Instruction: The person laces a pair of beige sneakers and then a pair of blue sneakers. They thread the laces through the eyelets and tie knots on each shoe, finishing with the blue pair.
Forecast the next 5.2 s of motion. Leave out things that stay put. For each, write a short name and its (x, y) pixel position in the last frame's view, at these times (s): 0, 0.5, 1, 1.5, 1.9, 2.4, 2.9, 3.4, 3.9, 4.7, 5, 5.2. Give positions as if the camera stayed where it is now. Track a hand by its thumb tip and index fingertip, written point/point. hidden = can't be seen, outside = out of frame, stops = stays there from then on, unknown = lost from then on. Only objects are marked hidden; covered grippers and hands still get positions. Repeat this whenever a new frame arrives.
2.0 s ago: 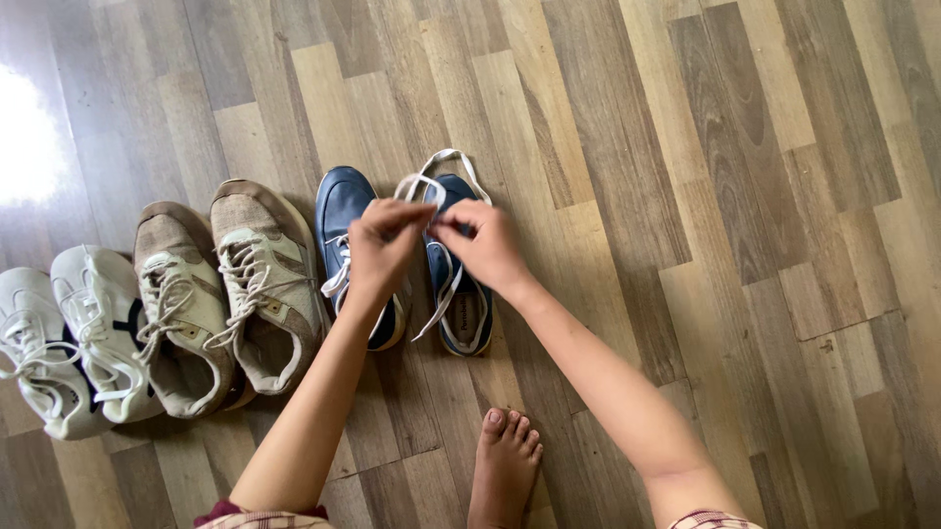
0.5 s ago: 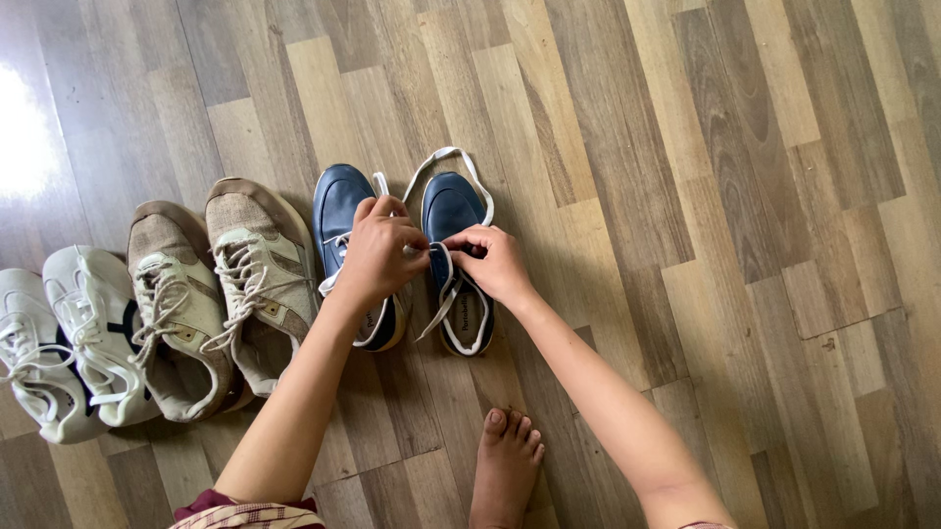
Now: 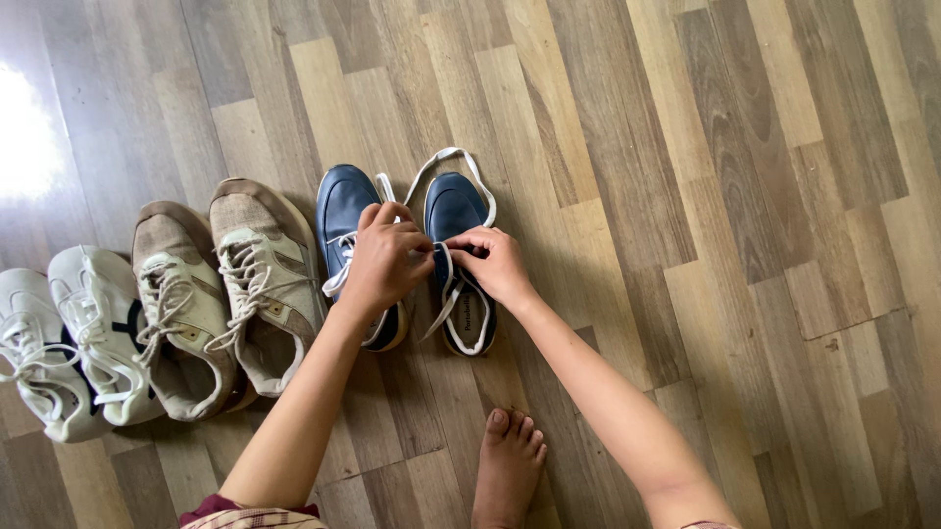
white shoelace: (441, 238) (441, 239) (481, 232) (446, 262) (453, 258) (451, 254) (457, 251) (456, 251) (483, 306) (463, 254) (469, 273) (466, 275)
left hand: (429, 256)/(427, 246) (451, 257)/(429, 247) (432, 255)/(426, 206) (405, 245)/(427, 249) (458, 308)/(461, 317) (457, 321)/(455, 316) (449, 282)/(457, 309) (482, 347)/(476, 370) (531, 454)/(532, 457) (343, 335)/(380, 304) (454, 439)/(460, 427) (427, 450)/(447, 404)
right hand: (449, 255)/(446, 244) (453, 252)/(452, 243) (667, 173)/(658, 175) (492, 187)/(502, 194) (467, 177)/(462, 165) (466, 188)/(453, 177) (480, 297)/(495, 257) (445, 328)/(443, 300) (437, 318)/(440, 290) (540, 329)/(535, 321) (607, 323)/(604, 309) (608, 327)/(604, 308)

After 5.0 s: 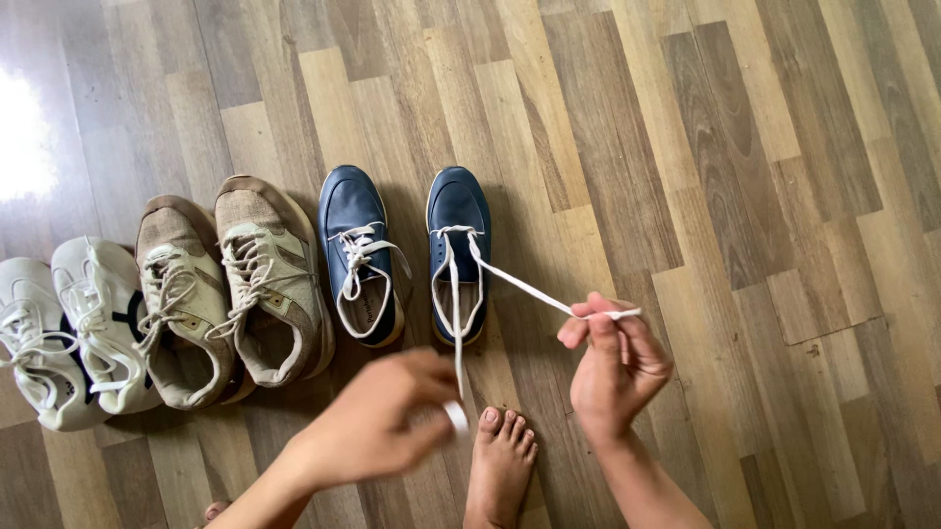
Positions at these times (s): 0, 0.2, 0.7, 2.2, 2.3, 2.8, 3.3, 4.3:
white shoelace: (468, 267) (465, 268) (456, 290) (457, 290) (458, 291) (455, 290) (453, 289) (404, 253)
left hand: (450, 426)/(456, 416) (423, 443)/(444, 400) (423, 253)/(429, 242) (423, 256)/(427, 242) (421, 254)/(426, 241) (408, 264)/(418, 243) (407, 245)/(407, 233) (207, 300)/(205, 297)
right hand: (599, 318)/(597, 304) (600, 320)/(595, 300) (458, 247)/(460, 242) (448, 244)/(452, 240) (448, 245)/(451, 242) (442, 247)/(444, 242) (437, 242)/(438, 241) (453, 268)/(443, 237)

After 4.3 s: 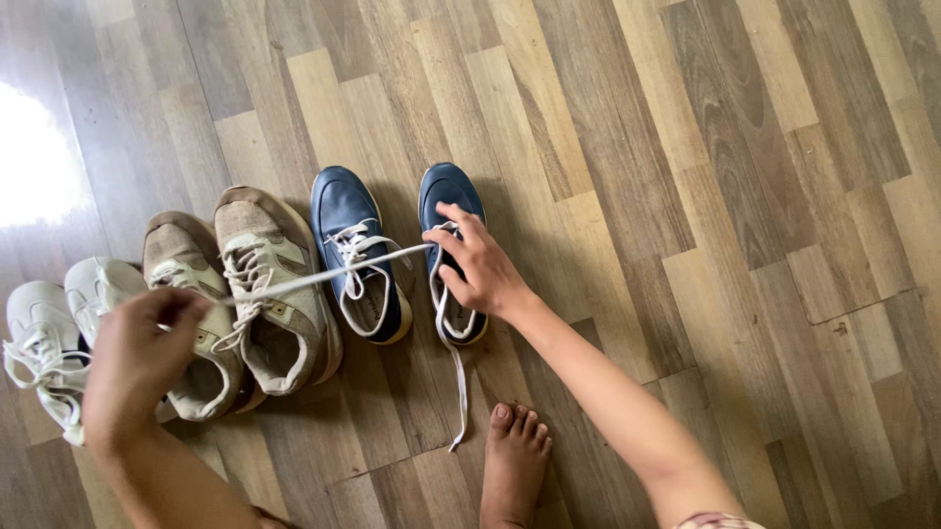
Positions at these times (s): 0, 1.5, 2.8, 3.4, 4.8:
white shoelace: (397, 256) (428, 267) (406, 248) (427, 242) (425, 240)
left hand: (202, 315)/(202, 312) (330, 256)/(336, 256) (466, 242)/(461, 239) (467, 275)/(454, 226) (419, 261)/(416, 250)
right hand: (445, 268)/(433, 237) (456, 275)/(460, 256) (488, 254)/(474, 238) (489, 231)/(484, 231) (442, 252)/(452, 234)

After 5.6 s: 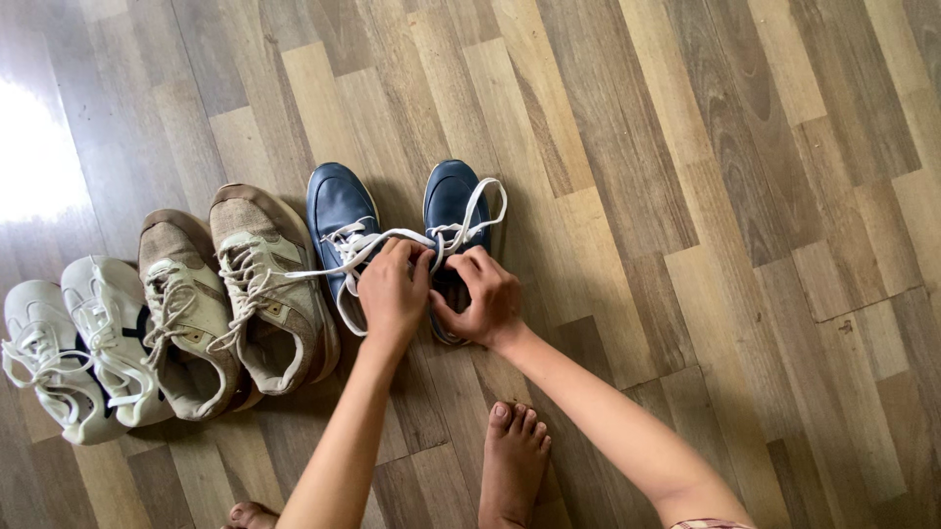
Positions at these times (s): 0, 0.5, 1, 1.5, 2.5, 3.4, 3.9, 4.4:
white shoelace: (437, 238) (422, 254) (399, 261) (406, 255) (442, 242) (418, 246) stops
left hand: (430, 249)/(421, 252) (307, 342)/(310, 332) (236, 412)/(220, 412) (309, 290)/(308, 275) (449, 262)/(460, 259) (454, 253)/(446, 250) (452, 256)/(448, 255) (461, 249)/(456, 249)
right hand: (434, 287)/(450, 265) (441, 276)/(453, 287) (449, 281)/(454, 274) (463, 255)/(475, 242) (477, 257)/(463, 251) (475, 257)/(462, 252) (474, 257)/(460, 251) (467, 262)/(463, 250)

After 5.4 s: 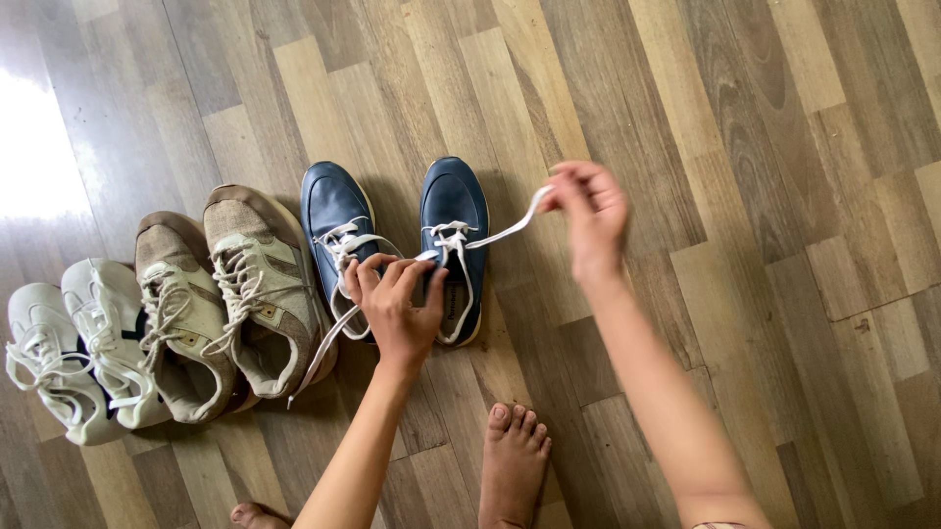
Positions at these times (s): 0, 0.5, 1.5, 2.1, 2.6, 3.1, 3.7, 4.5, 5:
white shoelace: (448, 245) (430, 249) (409, 267) (409, 265) (416, 267) (429, 263) (452, 249) stops
left hand: (438, 270)/(426, 264) (423, 263)/(420, 261) (263, 311)/(264, 296) (307, 386)/(335, 367) (311, 382)/(317, 352) (355, 352)/(360, 350) (464, 268)/(470, 262) (462, 266)/(457, 262) (472, 265)/(463, 262)
right hand: (558, 177)/(554, 175) (440, 256)/(447, 241) (425, 288)/(432, 260) (449, 274)/(456, 263) (467, 270)/(459, 254) (472, 267)/(467, 253) (478, 260)/(471, 254) (475, 260)/(466, 250) (474, 261)/(463, 251)

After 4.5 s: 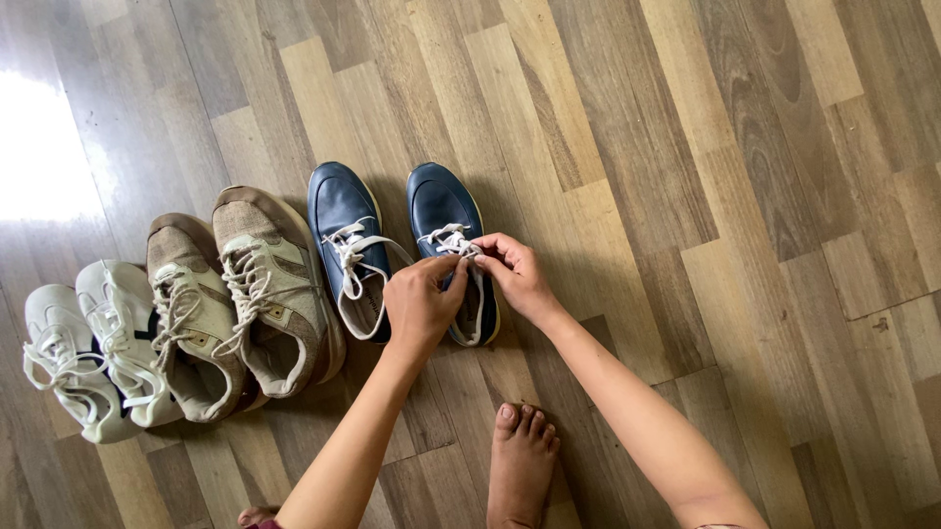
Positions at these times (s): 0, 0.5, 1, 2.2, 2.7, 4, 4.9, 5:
white shoelace: (453, 244) (454, 242) (453, 254) (430, 225) (439, 244) (452, 258) stops
left hand: (465, 263)/(461, 258) (475, 261)/(466, 259) (454, 279)/(422, 230) (444, 244)/(447, 240) (433, 252)/(433, 235) (454, 273)/(449, 248) (390, 303)/(392, 300) (391, 305)/(382, 294)
right hand: (480, 256)/(470, 246) (478, 258)/(467, 247) (503, 228)/(498, 233) (432, 236)/(422, 226) (453, 247)/(461, 249) (461, 265)/(460, 258) (500, 235)/(493, 227) (504, 236)/(495, 228)

